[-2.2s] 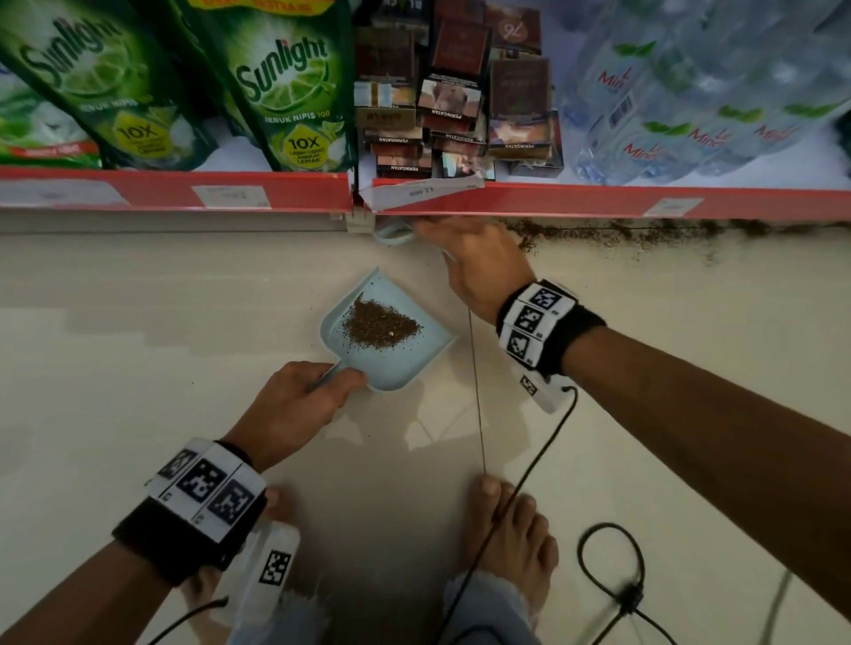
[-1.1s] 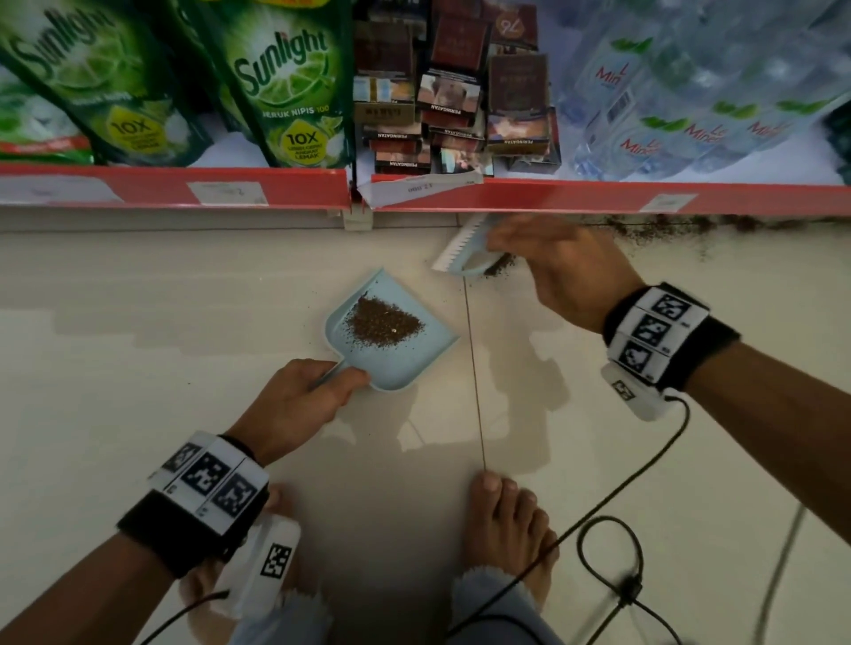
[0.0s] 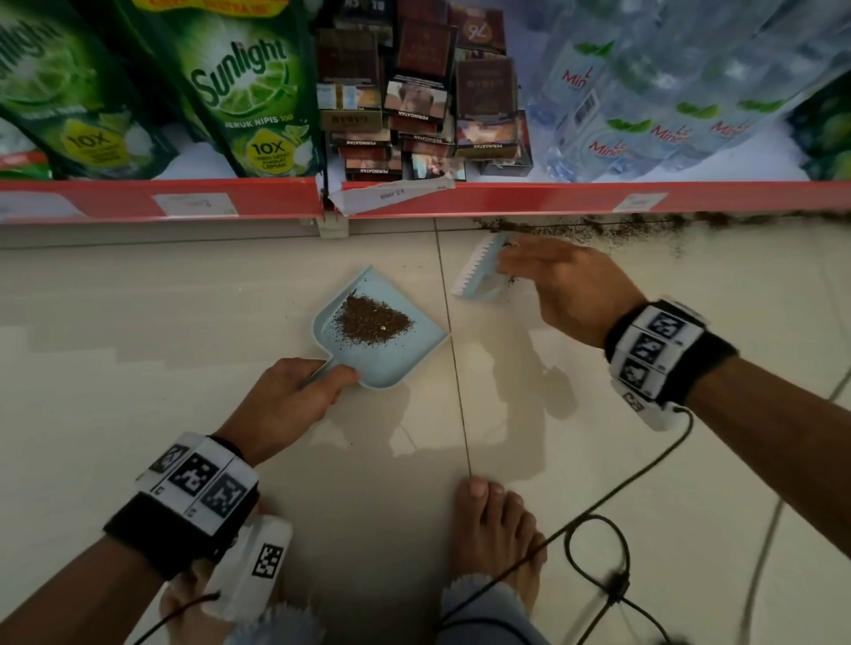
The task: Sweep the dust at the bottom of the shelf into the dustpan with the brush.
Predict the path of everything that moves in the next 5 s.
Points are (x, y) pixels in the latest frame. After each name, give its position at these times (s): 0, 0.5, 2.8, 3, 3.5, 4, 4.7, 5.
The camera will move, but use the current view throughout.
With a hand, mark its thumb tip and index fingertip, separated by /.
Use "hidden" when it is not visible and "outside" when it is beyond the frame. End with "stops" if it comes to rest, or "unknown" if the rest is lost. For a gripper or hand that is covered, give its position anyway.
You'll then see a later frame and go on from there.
light blue dustpan: (376, 332) (405, 300) (378, 319) (383, 320) (382, 320) (377, 320) (386, 313) (421, 309)
small light blue hand brush: (485, 266) (484, 234) (546, 251) (493, 259) (566, 256) (543, 259) (533, 251) (516, 238)
left hand: (355, 368)/(325, 398) (384, 337)/(356, 363) (359, 357)/(327, 389) (363, 359)/(330, 389) (363, 359)/(331, 389) (356, 357)/(325, 388) (366, 349)/(334, 376) (402, 339)/(368, 366)
right hand: (553, 285)/(503, 264) (545, 266)/(506, 231) (582, 248)/(585, 238) (529, 246)/(544, 246) (609, 226)/(607, 241) (585, 244)/(584, 256) (582, 243)/(571, 264) (567, 234)/(564, 235)

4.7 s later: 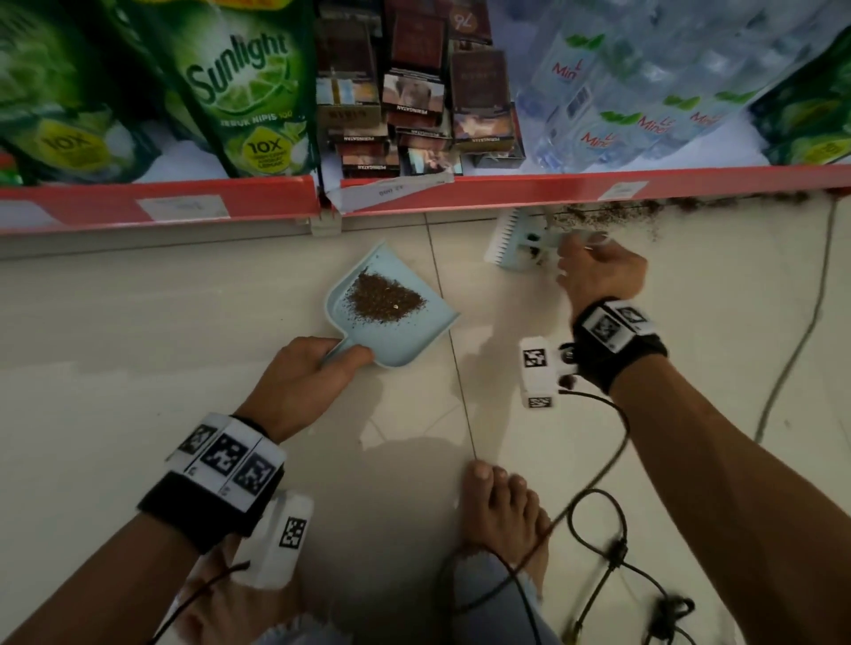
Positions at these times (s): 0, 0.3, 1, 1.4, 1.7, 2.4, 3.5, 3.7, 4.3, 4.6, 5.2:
light blue dustpan: (388, 310) (422, 304) (459, 309) (491, 298) (493, 296) (487, 273) (521, 290) (543, 286) (665, 281) (721, 283) (760, 255)
small light blue hand brush: (524, 241) (509, 229) (550, 249) (605, 236) (563, 241) (566, 222) (589, 242) (625, 235) (792, 231) (818, 243) outside
left hand: (371, 348)/(339, 377) (406, 335)/(373, 365) (441, 340)/(414, 368) (471, 332)/(447, 362) (473, 327)/(448, 353) (466, 305)/(439, 331) (500, 318)/(475, 338) (526, 316)/(499, 333) (643, 300)/(619, 315) (695, 297)/(672, 302) (741, 271)/(708, 271)
right hand: (571, 231)/(561, 252) (558, 223)/(555, 225) (597, 238)/(598, 246) (653, 223)/(659, 234) (606, 231)/(608, 241) (607, 228)/(603, 232) (635, 220)/(639, 232) (672, 212)/(670, 227) (819, 239)/(808, 237) outside outside

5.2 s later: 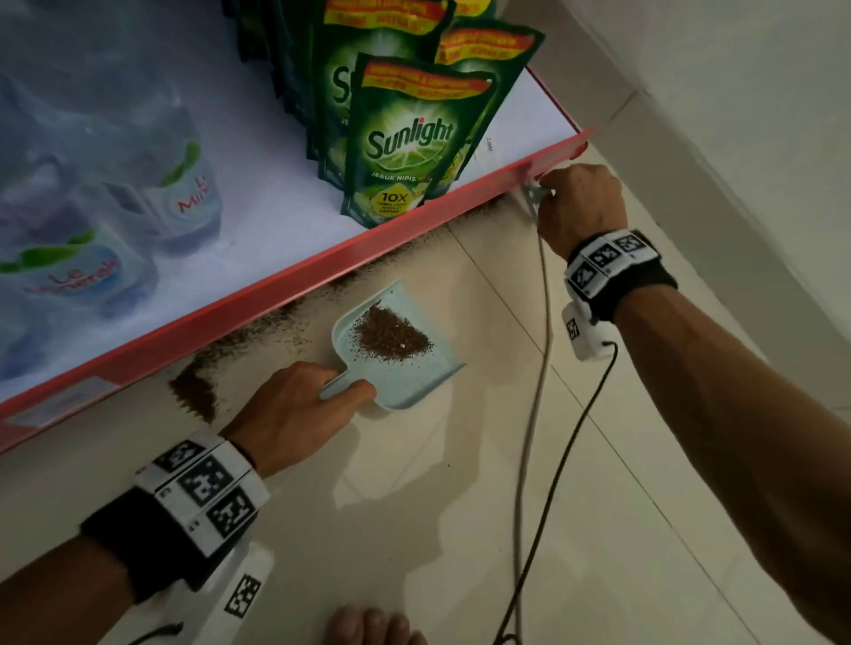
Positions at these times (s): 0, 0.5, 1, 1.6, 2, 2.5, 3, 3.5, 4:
light blue dustpan: (394, 351) (399, 350) (386, 358) (379, 372) (372, 386) (351, 396) (336, 402) (329, 408) (314, 403)
small light blue hand brush: (533, 194) (475, 232) (470, 237) (464, 230) (494, 213) (472, 238) (446, 245) (404, 285) (389, 290)
left hand: (376, 384)/(329, 408) (376, 392)/(336, 414) (367, 396)/(323, 424) (359, 416)/(315, 440) (350, 434)/(304, 459) (327, 438)/(281, 466) (314, 448)/(272, 475) (307, 455)/(261, 486) (291, 447)/(248, 480)
right hand: (557, 200)/(548, 187) (493, 230)/(486, 234) (489, 240)/(483, 246) (468, 230)/(451, 226) (513, 218)/(503, 218) (493, 222)/(490, 234) (460, 236)/(459, 246) (432, 278)/(426, 292) (405, 281)/(407, 290)

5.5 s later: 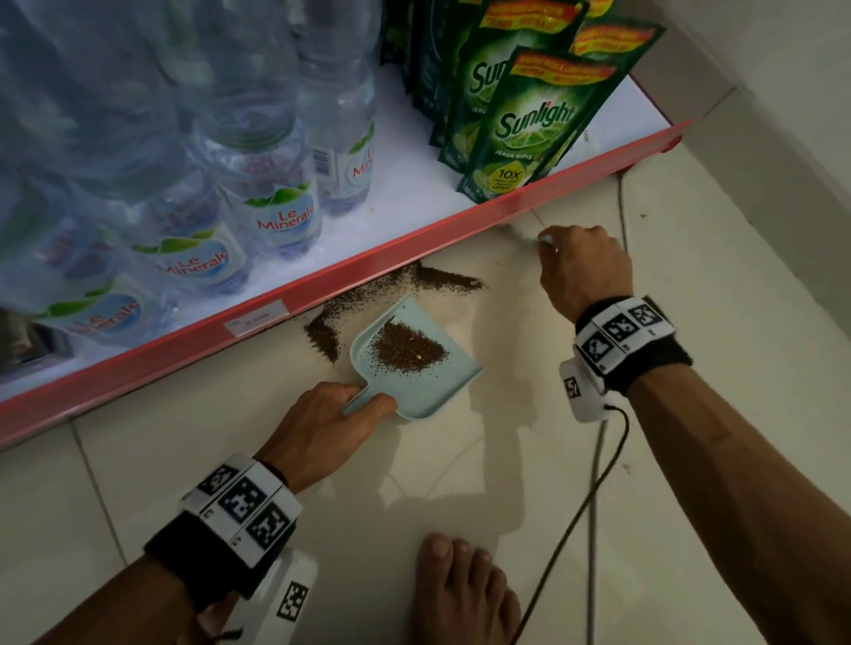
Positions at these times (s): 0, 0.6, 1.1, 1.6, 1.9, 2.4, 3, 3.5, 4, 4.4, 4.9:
light blue dustpan: (412, 360) (399, 364) (373, 385) (366, 390) (369, 391) (345, 393) (309, 405) (303, 410) (293, 423) (303, 417) (297, 412)
small light blue hand brush: (527, 238) (532, 226) (448, 270) (429, 282) (458, 274) (465, 249) (439, 264) (423, 282) (375, 306) (377, 301) (340, 313)
left hand: (393, 400)/(359, 422) (380, 398)/(347, 426) (352, 422)/(324, 456) (348, 427)/(319, 464) (350, 427)/(322, 464) (328, 433)/(299, 466) (289, 448)/(256, 490) (285, 453)/(255, 492) (275, 469)/(243, 512) (282, 460)/(252, 499) (279, 456)/(248, 495)
right hand: (548, 241)/(546, 249) (531, 230)/(529, 231) (473, 275)/(457, 262) (453, 285)/(435, 281) (479, 286)/(471, 288) (471, 253)/(469, 258) (467, 275)/(441, 256) (453, 289)/(435, 277) (421, 312)/(401, 300) (412, 315)/(393, 306) (368, 317)/(342, 312)

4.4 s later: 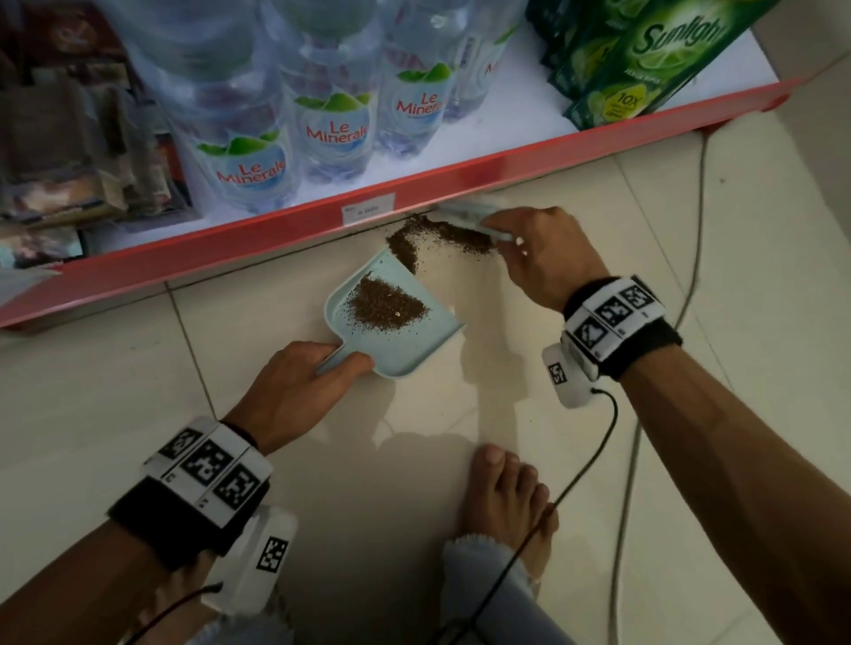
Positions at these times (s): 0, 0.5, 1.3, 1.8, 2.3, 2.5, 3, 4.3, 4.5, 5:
light blue dustpan: (391, 317) (384, 312) (372, 321) (386, 317) (394, 316) (396, 315) (387, 320) (341, 333) (329, 328) (323, 343)
small light blue hand brush: (468, 218) (430, 226) (424, 242) (448, 246) (479, 245) (520, 216) (512, 215) (400, 250) (425, 241) (405, 256)
left hand: (369, 353)/(340, 383) (364, 350)/(335, 380) (351, 361)/(322, 393) (365, 357)/(336, 387) (373, 354)/(344, 384) (374, 354)/(343, 384) (366, 360)/(337, 392) (323, 375)/(291, 411) (312, 367)/(284, 403) (304, 384)/(277, 419)
right hand: (503, 236)/(480, 227) (459, 232)/(430, 226) (477, 245)/(448, 230) (483, 258)/(459, 245) (504, 256)/(491, 260) (546, 218)/(533, 211) (538, 218)/(524, 215) (445, 266)/(403, 253) (472, 255)/(439, 235) (458, 270)/(418, 258)

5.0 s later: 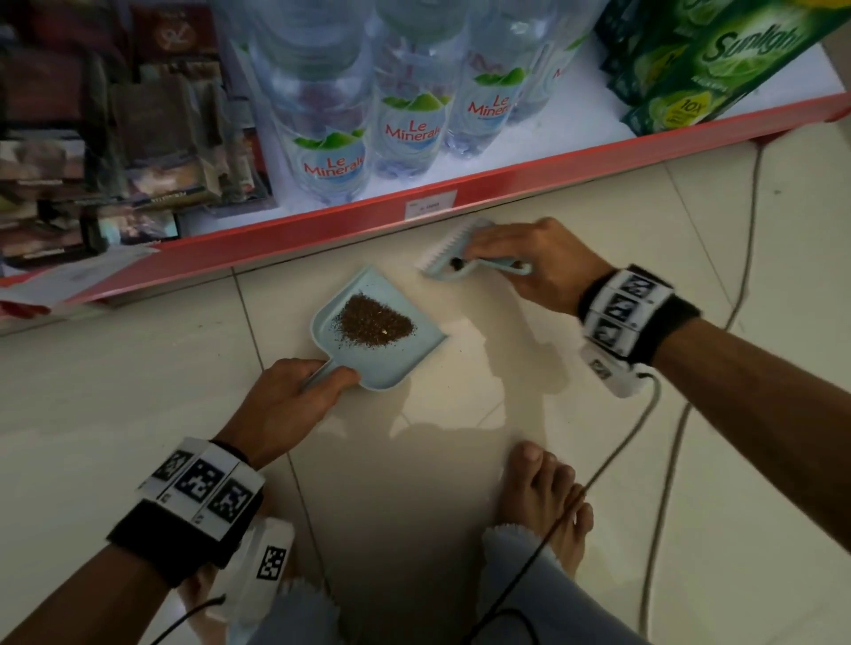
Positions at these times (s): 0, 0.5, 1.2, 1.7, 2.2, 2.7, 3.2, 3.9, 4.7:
light blue dustpan: (375, 331) (369, 333) (403, 312) (436, 312) (434, 312) (426, 308) (412, 314) (403, 331) (406, 318)
small light blue hand brush: (456, 253) (415, 242) (501, 244) (557, 238) (503, 216) (492, 226) (532, 233) (459, 237) (545, 206)
left hand: (355, 369)/(329, 401) (346, 369)/(323, 407) (383, 349)/(365, 389) (413, 349)/(378, 376) (411, 350)/(374, 377) (403, 347)/(368, 375) (389, 352)/(358, 382) (380, 367)/(351, 400) (384, 357)/(356, 387)
right hand: (507, 268)/(469, 255) (472, 266)/(427, 245) (537, 252)/(506, 238) (579, 238)/(560, 230) (535, 224)/(508, 213) (530, 229)/(499, 214) (557, 230)/(536, 217) (494, 245)/(462, 233) (567, 210)/(533, 201)

